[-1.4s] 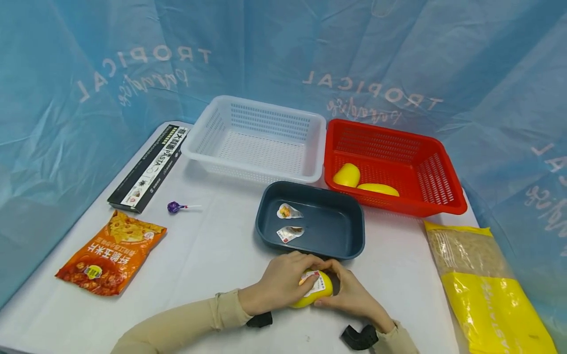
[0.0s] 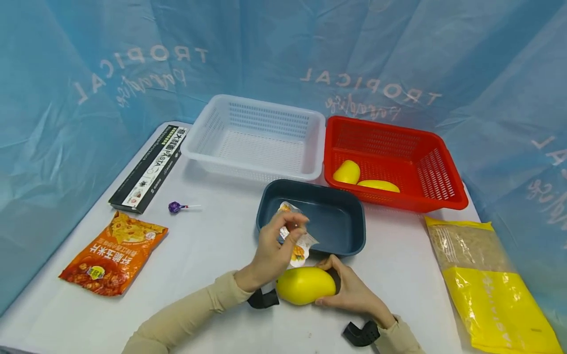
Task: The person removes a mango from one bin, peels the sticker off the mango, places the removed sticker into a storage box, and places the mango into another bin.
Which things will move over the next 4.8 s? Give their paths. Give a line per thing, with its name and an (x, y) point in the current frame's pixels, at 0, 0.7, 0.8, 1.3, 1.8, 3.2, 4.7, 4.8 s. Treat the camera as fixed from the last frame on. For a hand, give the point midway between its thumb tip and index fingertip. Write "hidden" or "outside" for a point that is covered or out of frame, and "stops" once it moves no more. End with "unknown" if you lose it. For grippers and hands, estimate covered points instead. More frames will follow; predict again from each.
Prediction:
white and orange fruit sticker: (299, 247) (303, 231) (304, 229) (315, 220) (320, 226) (320, 236) (312, 239) (312, 239)
left hand: (301, 228) (292, 210) (292, 209) (315, 200) (320, 208) (320, 231) (308, 268) (306, 271)

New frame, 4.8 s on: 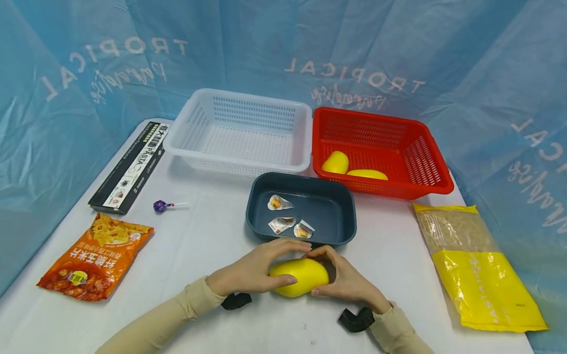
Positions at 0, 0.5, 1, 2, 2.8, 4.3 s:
left hand: (298, 263) (299, 271) (299, 273) (299, 280) stops
right hand: (303, 271) (304, 270) (310, 267) (322, 258) (341, 223) (396, 189)

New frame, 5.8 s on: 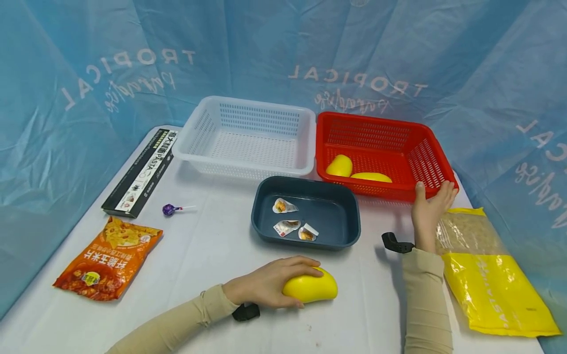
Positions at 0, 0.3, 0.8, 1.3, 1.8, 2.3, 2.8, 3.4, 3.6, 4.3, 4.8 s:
yellow mango: hidden (309, 285) (312, 282) (324, 276) (329, 257) (330, 235) (337, 217) (344, 198) (346, 195) (348, 183) (352, 171)
right hand: (428, 182) (439, 186) stops

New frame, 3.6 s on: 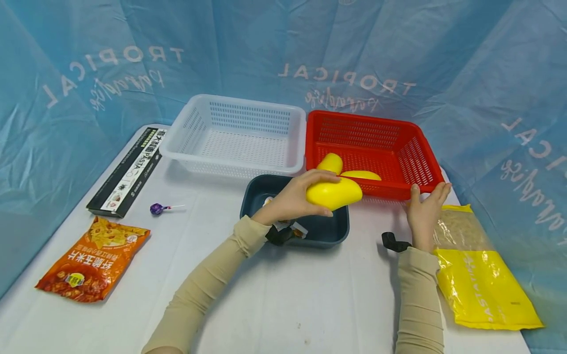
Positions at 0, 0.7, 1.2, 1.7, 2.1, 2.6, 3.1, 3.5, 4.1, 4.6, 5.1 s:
yellow mango: (334, 193) (337, 181) (341, 169) (347, 152) (348, 141) (353, 138) (358, 133) (357, 124) (359, 118) (353, 117) (351, 124)
left hand: (330, 197) (333, 182) (336, 169) (341, 150) (344, 138) (348, 135) (354, 130) (354, 120) (356, 114) (350, 111) (347, 118)

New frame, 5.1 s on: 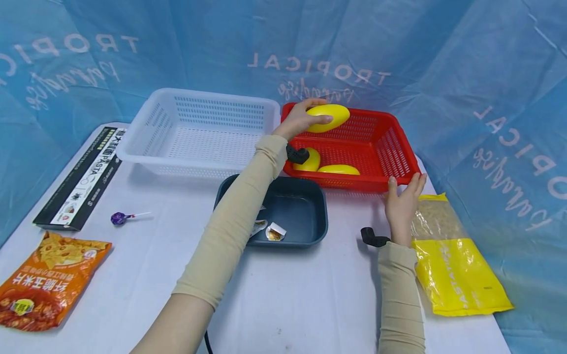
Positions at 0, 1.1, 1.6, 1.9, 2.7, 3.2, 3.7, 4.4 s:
yellow mango: (326, 118) (322, 117) (319, 117) (319, 119) (320, 120) (318, 124) (318, 126) (315, 133)
left hand: (322, 111) (319, 110) (316, 109) (316, 111) (318, 111) (316, 115) (315, 118) (314, 124)

